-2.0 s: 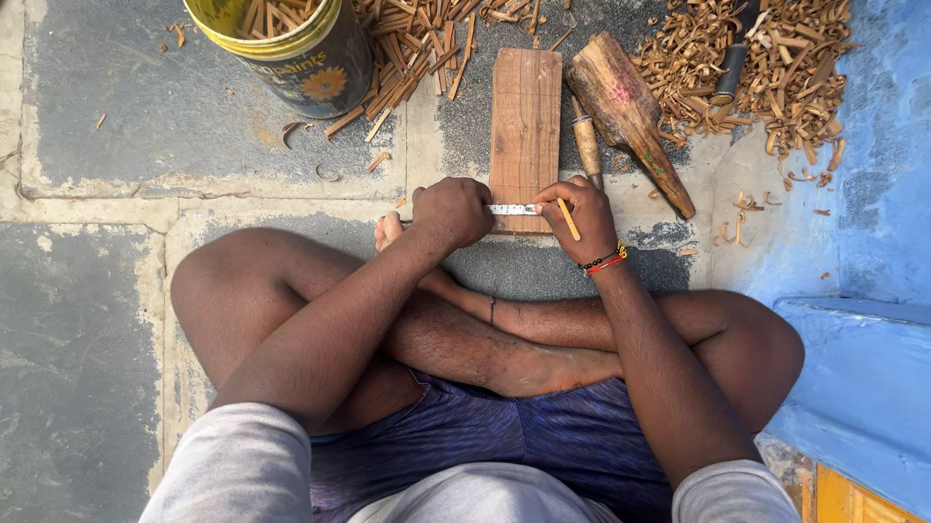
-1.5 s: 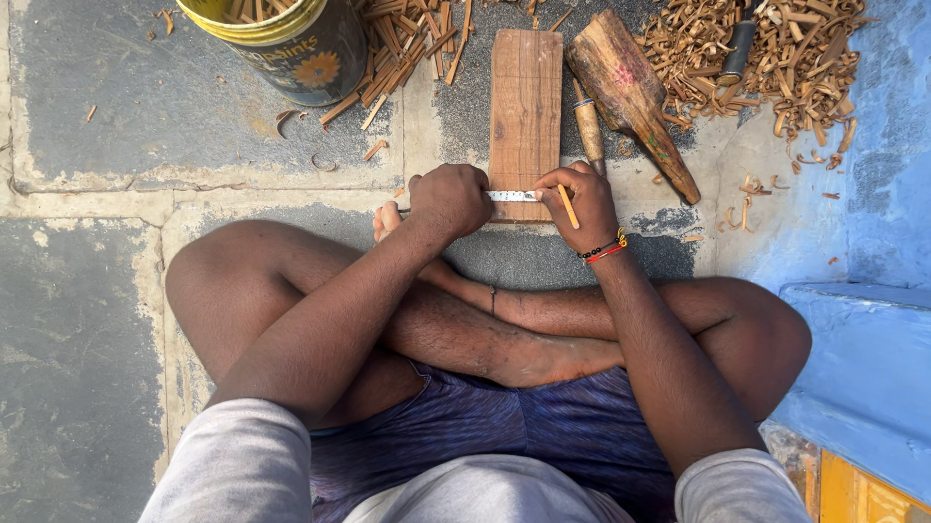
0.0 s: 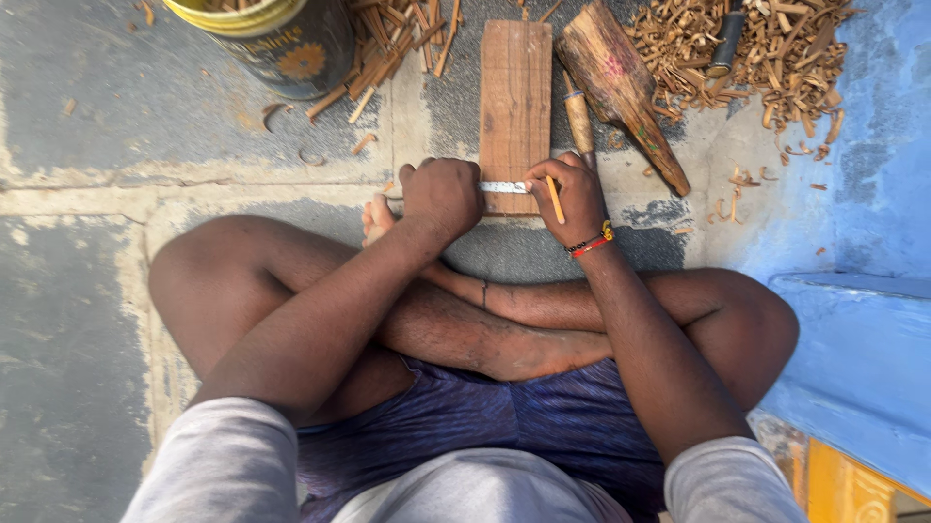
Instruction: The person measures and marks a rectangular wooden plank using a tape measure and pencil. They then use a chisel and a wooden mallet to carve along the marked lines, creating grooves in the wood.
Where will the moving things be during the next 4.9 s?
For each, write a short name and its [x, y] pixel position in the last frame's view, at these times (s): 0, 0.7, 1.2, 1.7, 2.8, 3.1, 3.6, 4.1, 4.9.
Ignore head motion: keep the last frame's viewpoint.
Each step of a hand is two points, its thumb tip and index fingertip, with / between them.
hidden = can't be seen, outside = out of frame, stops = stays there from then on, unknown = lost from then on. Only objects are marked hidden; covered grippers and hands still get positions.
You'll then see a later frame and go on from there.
yellow pencil: [554, 199] [554, 197] [561, 196] [586, 195] [588, 194] [585, 194] [626, 180] [541, 205] [604, 184]
left hand: [472, 190]/[463, 193] [476, 192]/[463, 196] [477, 188]/[466, 187] [479, 177]/[469, 180] [480, 183]/[462, 177] [483, 184]/[467, 182] [485, 179]/[469, 183] [516, 179]/[505, 168] [474, 166]/[452, 163]
right hand: [527, 182]/[531, 179] [527, 180]/[531, 178] [529, 177]/[532, 174] [549, 191]/[544, 186] [568, 194]/[560, 188] [567, 195]/[559, 189] [596, 168]/[591, 158] [512, 207]/[513, 195] [588, 171]/[587, 161]

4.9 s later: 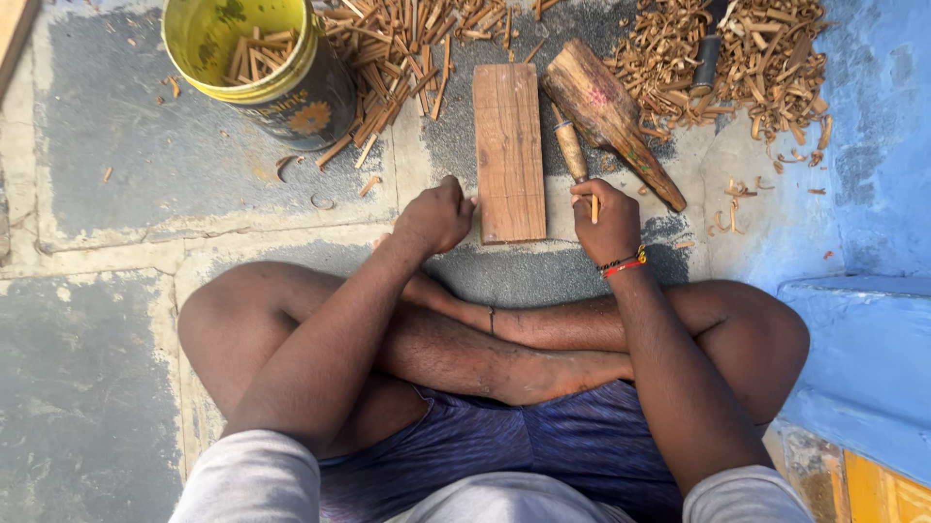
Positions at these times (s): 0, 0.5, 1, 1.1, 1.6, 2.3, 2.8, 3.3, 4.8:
small white and blue tape measure: hidden hidden [503, 227] [504, 236] [500, 197] [493, 207] stops
yellow pencil: [594, 208] [534, 225] [554, 213] [557, 209] [599, 198] [556, 211] [557, 213] [561, 213] [570, 207]
left hand: [470, 199]/[450, 198] [527, 223]/[500, 194] [514, 208]/[493, 213] [520, 223]/[506, 215] [478, 208]/[473, 205] [475, 212]/[470, 210] [484, 205]/[470, 210] [473, 205]/[470, 208] [471, 206]/[469, 211]
right hand: [577, 196]/[575, 187] [504, 233]/[503, 224] [533, 216]/[533, 217] [534, 214]/[535, 216] [569, 188]/[570, 185] [537, 200]/[547, 200] [535, 204]/[546, 206] [539, 206]/[548, 209] [552, 192]/[551, 187]

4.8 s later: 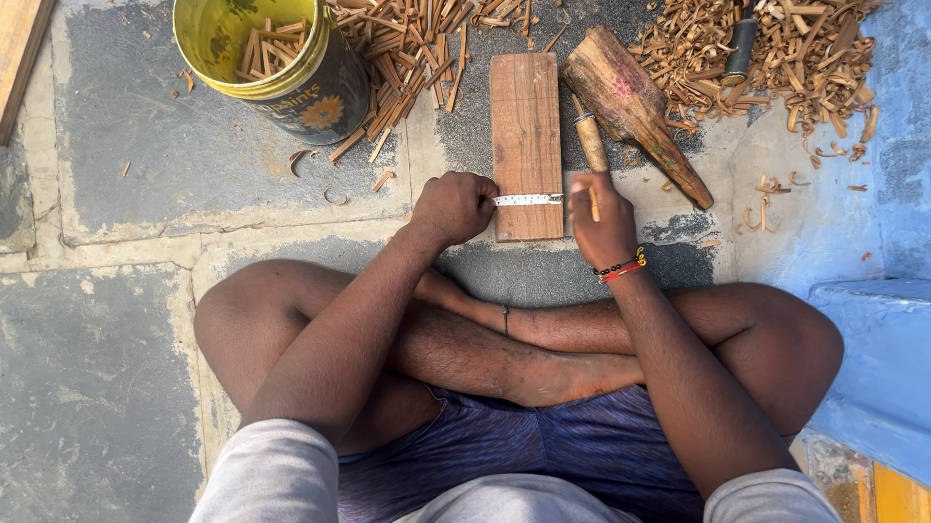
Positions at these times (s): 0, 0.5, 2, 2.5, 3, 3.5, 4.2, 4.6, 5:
yellow pencil: [594, 203] [575, 211] [591, 211] [599, 208] [591, 211] [592, 212] [592, 212] [592, 213] [551, 222]
right hand: [575, 188]/[574, 182] [556, 200]/[551, 190] [561, 206]/[564, 206] [577, 201]/[571, 203] [560, 208]/[561, 207] [559, 207]/[562, 205] [559, 207]/[563, 208] [558, 209]/[562, 209] [531, 214]/[527, 208]

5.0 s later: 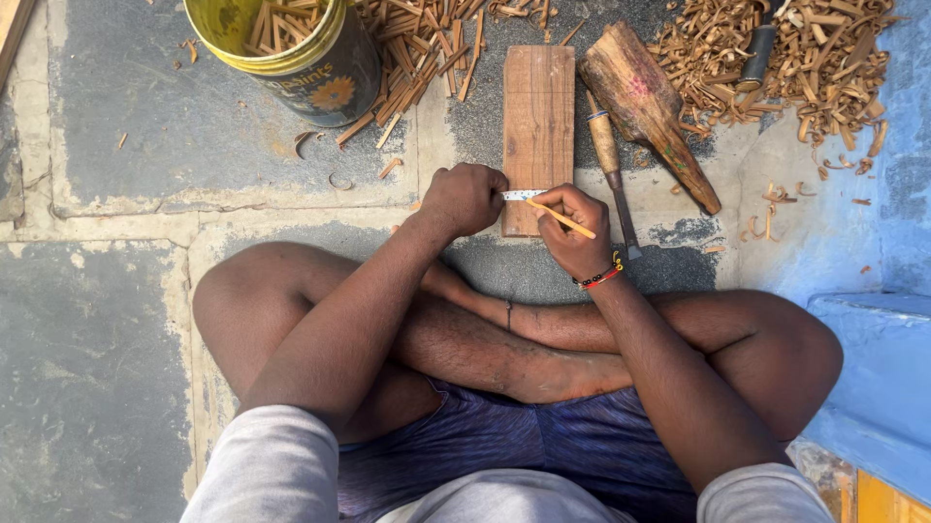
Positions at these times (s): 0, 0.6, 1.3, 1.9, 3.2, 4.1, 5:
yellow pencil: [561, 219] [548, 223] [568, 218] [591, 214] [581, 214] stops
right hand: [542, 210]/[539, 204] [531, 214]/[531, 209] [548, 208]/[547, 209] [566, 203]/[568, 205] [552, 209]/[557, 208] stops

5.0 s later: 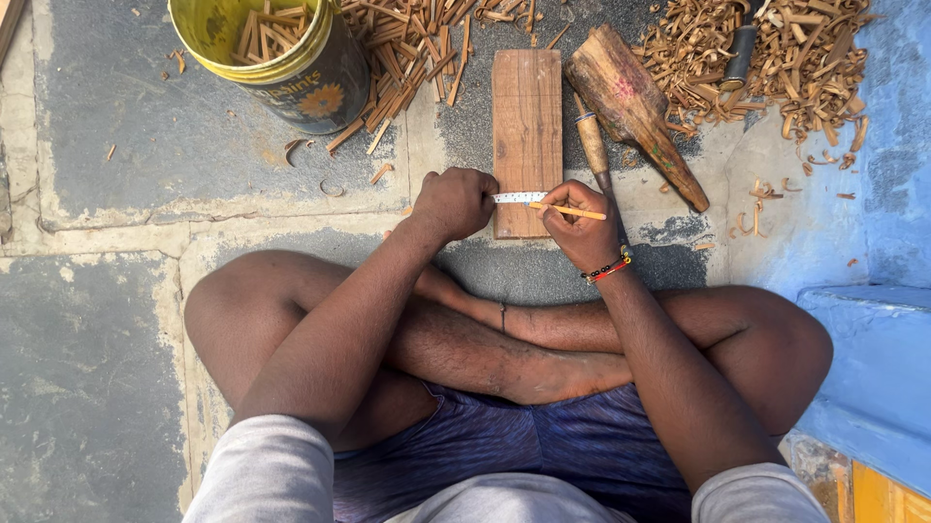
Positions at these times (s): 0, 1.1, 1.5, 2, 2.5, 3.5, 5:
yellow pencil: [569, 211] [593, 202] [593, 199] [590, 199] [578, 195] [568, 203] [610, 183]
left hand: [489, 200]/[490, 203] [491, 202]/[488, 202] [491, 202]/[489, 203] [489, 200]/[488, 202] [469, 209]/[470, 212] [472, 206]/[471, 203] [467, 199]/[460, 187]
right hand: [542, 207]/[546, 206] [564, 195]/[562, 196] [576, 185]/[569, 176] [568, 194]/[565, 184] [549, 191]/[550, 183] [544, 191]/[546, 183] [595, 165]/[582, 149]

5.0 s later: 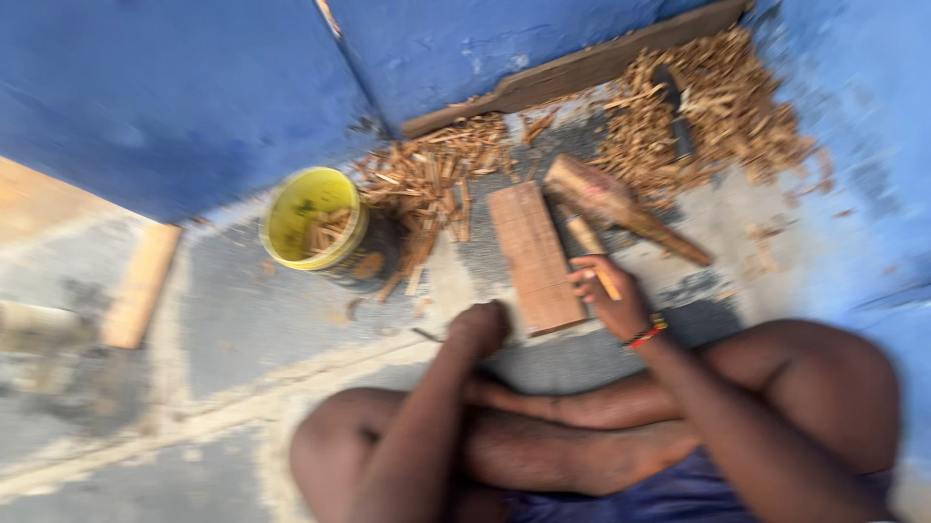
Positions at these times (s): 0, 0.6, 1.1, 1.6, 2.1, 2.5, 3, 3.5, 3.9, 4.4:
rectangular wooden plank: [535, 259] [535, 259] [535, 259] [533, 249] [551, 290] [548, 305] [546, 299] [539, 304] stops
small white and blue tape measure: hidden hidden [546, 331] [506, 263] [497, 314] [510, 335] [530, 345] [537, 347] stops
yellow pencil: [607, 283] [579, 340] [598, 316] [572, 260] [600, 291] [614, 248] [573, 275] [558, 270] [561, 251] [522, 211]
left hand: [501, 326]/[493, 318] [569, 331]/[554, 288] [573, 345]/[540, 273] [501, 271]/[496, 272] [512, 278]/[503, 278] [511, 299]/[504, 307] [526, 307]/[532, 324] [536, 309]/[543, 324] [538, 315]/[541, 323] [524, 317]/[508, 307]
right hand: [586, 273]/[576, 263] [554, 339]/[539, 325] [570, 334]/[575, 326] [510, 310]/[560, 262] [600, 320]/[577, 269] [601, 264]/[598, 239] [564, 288]/[557, 269] [543, 285]/[538, 271] [544, 268]/[540, 259] [511, 228]/[509, 222]

